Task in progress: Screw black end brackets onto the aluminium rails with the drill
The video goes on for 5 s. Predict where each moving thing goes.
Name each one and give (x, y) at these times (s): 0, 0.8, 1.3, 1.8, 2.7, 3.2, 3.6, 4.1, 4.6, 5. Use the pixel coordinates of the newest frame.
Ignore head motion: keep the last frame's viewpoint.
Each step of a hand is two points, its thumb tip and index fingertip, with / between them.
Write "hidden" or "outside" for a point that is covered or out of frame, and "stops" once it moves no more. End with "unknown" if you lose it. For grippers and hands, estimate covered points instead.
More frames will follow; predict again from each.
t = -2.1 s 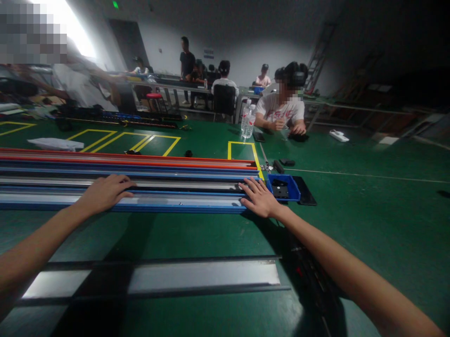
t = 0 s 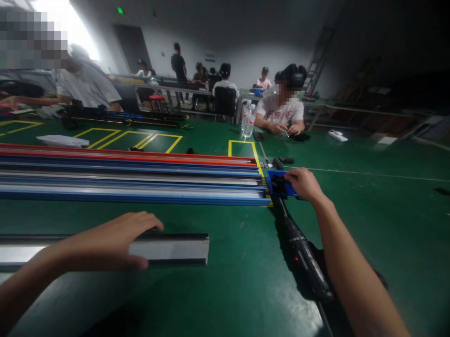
grey aluminium rail: hidden (72, 253) (85, 253) (83, 252) (74, 253) (85, 253) (97, 252) (103, 252) (107, 252) (112, 251)
black end bracket: (281, 183) (232, 234) (238, 230) (235, 221) (227, 234) (224, 239) (231, 249) (243, 249) (242, 243) (244, 243)
right hand: (286, 176)/(283, 180) (234, 225)/(237, 228) (241, 230)/(240, 229) (242, 218)/(234, 219) (230, 228)/(222, 224) (226, 231)/(219, 231) (234, 242)/(225, 239) (248, 242)/(247, 245) (245, 236)/(243, 238) (268, 201)/(264, 204)

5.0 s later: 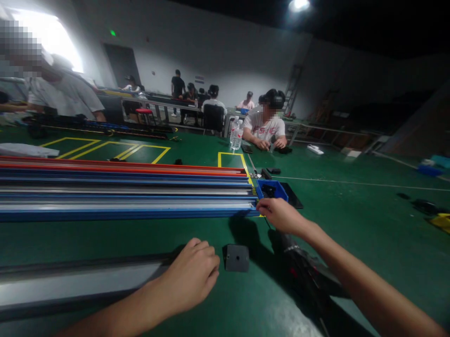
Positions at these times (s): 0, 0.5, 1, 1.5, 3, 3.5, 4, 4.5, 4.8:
grey aluminium rail: (70, 286) (66, 286) (52, 286) (53, 285) (48, 287) (41, 289) (41, 292) (36, 289) (40, 289)
black end bracket: (238, 258) (238, 258) (238, 258) (238, 258) (238, 259) (238, 260) (231, 276) (206, 282) (197, 279)
left hand: (216, 270)/(214, 277) (216, 270)/(214, 277) (216, 270)/(212, 277) (218, 274)/(213, 277) (219, 253)/(221, 255) (215, 237)/(221, 238) (207, 247)/(204, 249) (205, 243)/(200, 256) (211, 261)/(205, 253)
right hand: (260, 209)/(257, 213) (263, 193)/(264, 188) (263, 196)/(264, 190) (264, 180)/(267, 186) (244, 260)/(233, 253) (244, 262)/(246, 252) (233, 269)/(236, 278) (211, 300)/(214, 298) (195, 296)/(203, 284)

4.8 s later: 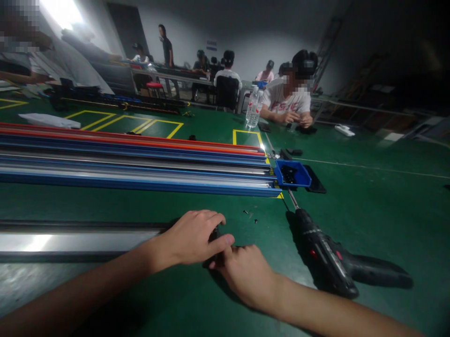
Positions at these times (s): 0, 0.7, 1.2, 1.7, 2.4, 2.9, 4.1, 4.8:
grey aluminium rail: (81, 242) (66, 247) stops
black end bracket: (217, 249) (210, 243) (207, 249) stops
black cordless drill: (332, 259) (332, 259) (332, 259) (331, 259) (327, 262) (335, 250) (298, 233) (299, 234)
small black screw: (245, 212) (245, 212) hidden hidden hidden (219, 194) (216, 200) (218, 202)
left hand: (232, 235)/(224, 228) (241, 218)/(226, 222) (248, 217)/(233, 221) (248, 213)/(246, 213) (241, 210)/(245, 212) (218, 187)/(216, 190) (215, 192)/(215, 197) (217, 197)/(216, 201)
right hand: (215, 263)/(221, 254) (207, 250)/(212, 237) (202, 270)/(215, 256) (346, 261)/(327, 246) (355, 268)/(332, 247) (302, 272)/(290, 256) (310, 259)/(287, 252) (311, 260)/(288, 253)

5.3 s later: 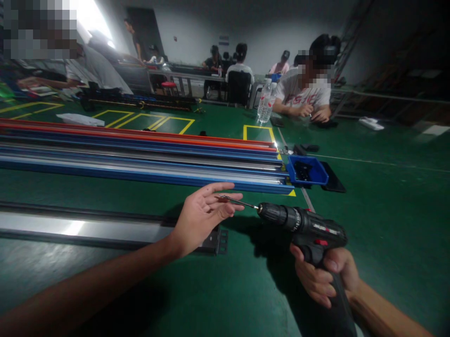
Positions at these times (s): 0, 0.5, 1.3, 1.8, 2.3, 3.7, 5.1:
grey aluminium rail: (95, 229) (99, 228) (92, 209) (117, 204) (114, 197) (105, 193) (102, 194)
black end bracket: (218, 242) (223, 246) (220, 215) (221, 217) (223, 213) (220, 202) (216, 203)
black cordless drill: (316, 236) (314, 215) (304, 202) (303, 200) (301, 203) (311, 211) (304, 218)
small black screw: (226, 198) (232, 174) (237, 164) (233, 166) (234, 170) hidden hidden
left hand: (238, 205)/(233, 188) (236, 262)/(231, 226) (225, 219)/(217, 203) (218, 218)/(217, 209) (224, 216)/(222, 206) (223, 215)/(225, 187) (218, 217)/(221, 193)
right hand: (331, 267)/(302, 256) (321, 242)/(297, 231) (309, 225)/(288, 212) (306, 221)/(286, 211) (308, 224)/(287, 215) (318, 232)/(297, 225) (315, 244)/(293, 242)

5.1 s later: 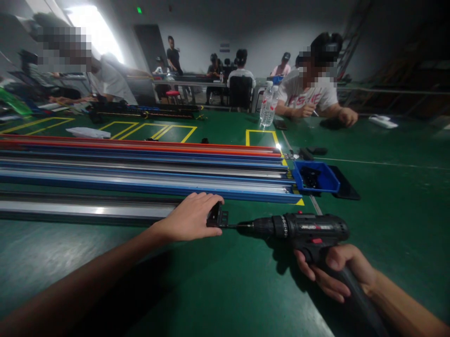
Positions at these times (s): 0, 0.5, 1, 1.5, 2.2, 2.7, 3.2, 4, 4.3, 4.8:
right hand: (329, 265)/(304, 263) (329, 264)/(303, 262) (328, 265)/(301, 262) (329, 267)/(298, 263) (315, 264)/(303, 269) stops

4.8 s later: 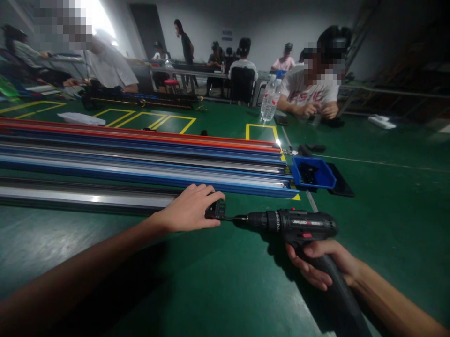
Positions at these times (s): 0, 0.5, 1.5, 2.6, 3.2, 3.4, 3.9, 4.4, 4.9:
grey aluminium rail: (98, 198) (98, 199) (110, 198) (109, 199) (110, 199) (111, 198) stops

